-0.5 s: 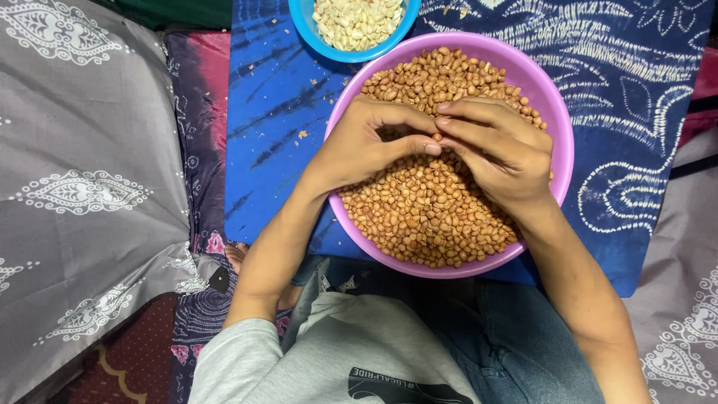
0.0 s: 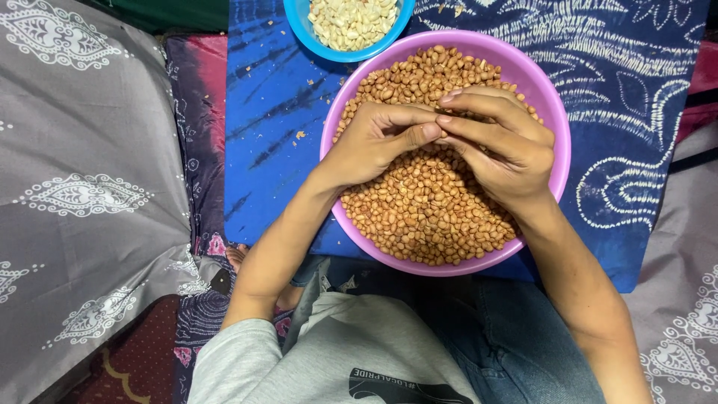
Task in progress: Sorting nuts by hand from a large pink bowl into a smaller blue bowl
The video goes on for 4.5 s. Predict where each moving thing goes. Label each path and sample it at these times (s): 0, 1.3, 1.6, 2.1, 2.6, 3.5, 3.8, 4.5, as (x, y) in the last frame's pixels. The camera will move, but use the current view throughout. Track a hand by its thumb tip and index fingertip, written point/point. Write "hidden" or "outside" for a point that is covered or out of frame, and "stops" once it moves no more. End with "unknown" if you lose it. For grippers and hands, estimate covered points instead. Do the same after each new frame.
single peanut: (441, 132) (442, 114) (454, 115) (441, 114) (445, 123) (445, 126) stops
left hand: (432, 132)/(448, 126) (429, 113)/(437, 101) (444, 127)/(448, 104) (440, 125)/(437, 103) (444, 134)/(446, 115) (433, 130)/(442, 125) (439, 132)/(442, 122) (437, 131)/(439, 118)
right hand: (439, 131)/(442, 121) (450, 125)/(451, 117) (453, 118)/(457, 109) (448, 126)/(450, 118) (452, 123)/(457, 122) (447, 126)/(452, 122) (448, 125)/(452, 121) (447, 129)/(458, 123)

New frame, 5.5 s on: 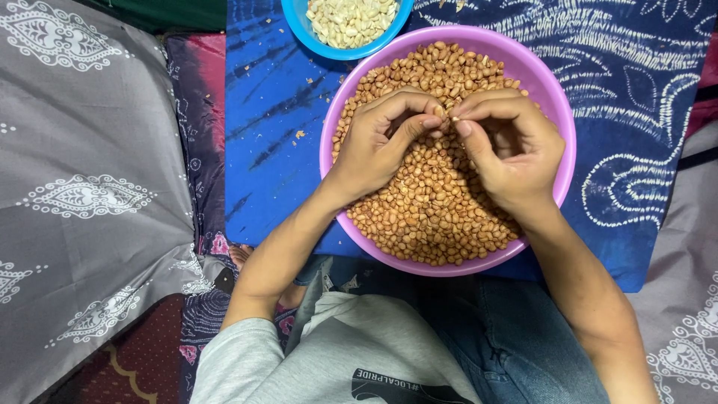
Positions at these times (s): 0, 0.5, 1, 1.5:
right hand: (457, 123)/(466, 118) (447, 120)/(448, 111) (454, 120)/(459, 112) (458, 125)/(463, 116)

